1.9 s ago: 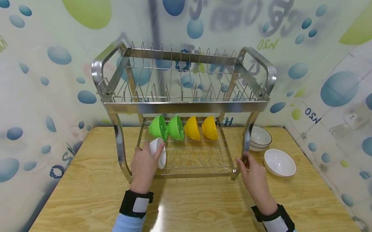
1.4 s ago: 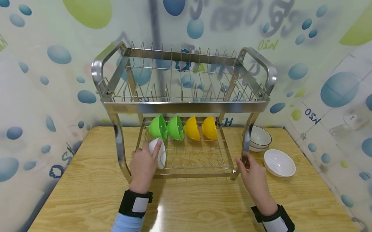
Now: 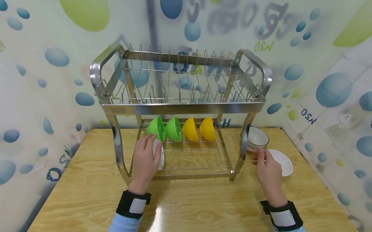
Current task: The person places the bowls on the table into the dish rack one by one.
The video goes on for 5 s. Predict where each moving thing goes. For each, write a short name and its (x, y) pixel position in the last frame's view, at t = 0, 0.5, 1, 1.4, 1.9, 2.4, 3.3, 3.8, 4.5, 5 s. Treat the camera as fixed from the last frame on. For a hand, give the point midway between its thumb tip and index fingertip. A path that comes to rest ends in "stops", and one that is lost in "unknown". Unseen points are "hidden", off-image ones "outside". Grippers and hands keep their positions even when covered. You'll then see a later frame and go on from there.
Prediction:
plain white bowl: (280, 162) (280, 162) (280, 162) (280, 162) (280, 162) (277, 162) (278, 160) (278, 158) (272, 158) (266, 160)
left hand: (155, 139) (152, 140) (148, 142) (147, 142) (148, 142) (149, 142) (149, 137) (154, 136) (167, 137) (174, 140)
right hand: (256, 152) (266, 154) (274, 158) (280, 162) (288, 167) (288, 172) (292, 164) (292, 159) (287, 158) (280, 158)

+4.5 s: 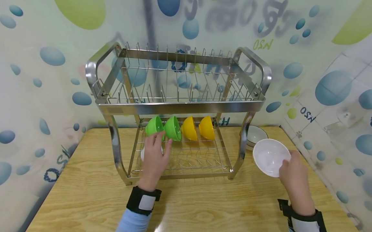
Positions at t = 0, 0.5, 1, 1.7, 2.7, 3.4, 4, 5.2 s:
plain white bowl: (272, 158) (266, 160) (258, 162) (242, 165) (217, 165) (207, 162) (197, 160) (194, 159)
left hand: (165, 137) (173, 140) (179, 142) (184, 144) (187, 147) (188, 147) (184, 145) (181, 146)
right hand: (286, 157) (279, 157) (270, 157) (253, 157) (225, 156) (214, 153) (204, 151) (203, 150)

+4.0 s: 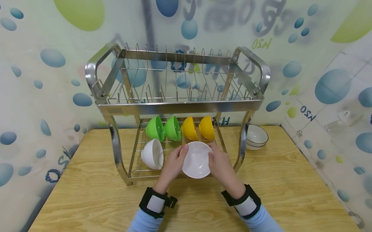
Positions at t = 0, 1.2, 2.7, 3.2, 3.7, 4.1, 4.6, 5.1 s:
plain white bowl: (196, 160) (194, 159) (188, 151) (187, 151) (180, 149) (174, 148) stops
left hand: (184, 145) (181, 146) (174, 142) (174, 141) (173, 140) (174, 141) (174, 144) (175, 147)
right hand: (204, 150) (203, 149) (235, 166) (233, 162) stops

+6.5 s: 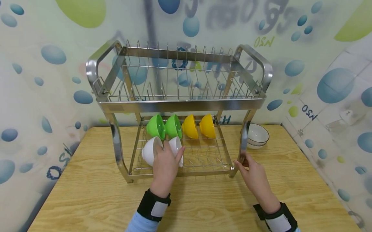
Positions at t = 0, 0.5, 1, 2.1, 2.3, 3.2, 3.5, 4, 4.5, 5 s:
white bowl with dark rim: (256, 134) (256, 134) (256, 134) (256, 134) (256, 134) (256, 134) (256, 134) (257, 133) (261, 129) (266, 138)
left hand: (172, 145) (176, 142) (174, 141) (159, 144) (154, 144) (146, 144) (147, 143) (146, 137) (148, 135) (152, 136)
right hand: (234, 160) (240, 155) (258, 142) (263, 145) (263, 144) (264, 141) (266, 139) (267, 133) (271, 125) (277, 136)

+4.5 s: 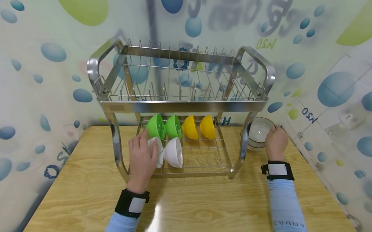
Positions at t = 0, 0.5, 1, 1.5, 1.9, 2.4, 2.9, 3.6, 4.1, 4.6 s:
white bowl with dark rim: (262, 131) (266, 140) (268, 150) (268, 157) (264, 160) (244, 162) (224, 163) (208, 159) (205, 160) (204, 162)
left hand: (148, 136) (152, 136) (159, 137) (165, 138) (171, 140) (178, 141) (183, 143) (190, 146) stops
right hand: (272, 127) (277, 139) (279, 148) (278, 151) (274, 152) (252, 151) (232, 152) (214, 147) (209, 147) (208, 150)

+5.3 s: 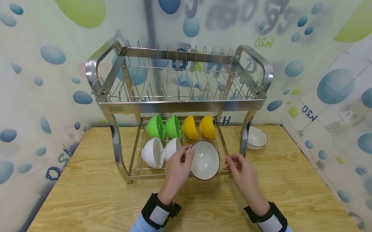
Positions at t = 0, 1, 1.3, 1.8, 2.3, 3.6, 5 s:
white bowl with dark rim: (203, 160) (202, 157) (201, 155) (198, 149) (195, 147) stops
left hand: (191, 147) (192, 147) (192, 145) (196, 141) (194, 141) (196, 142) (195, 147)
right hand: (223, 159) (234, 159) stops

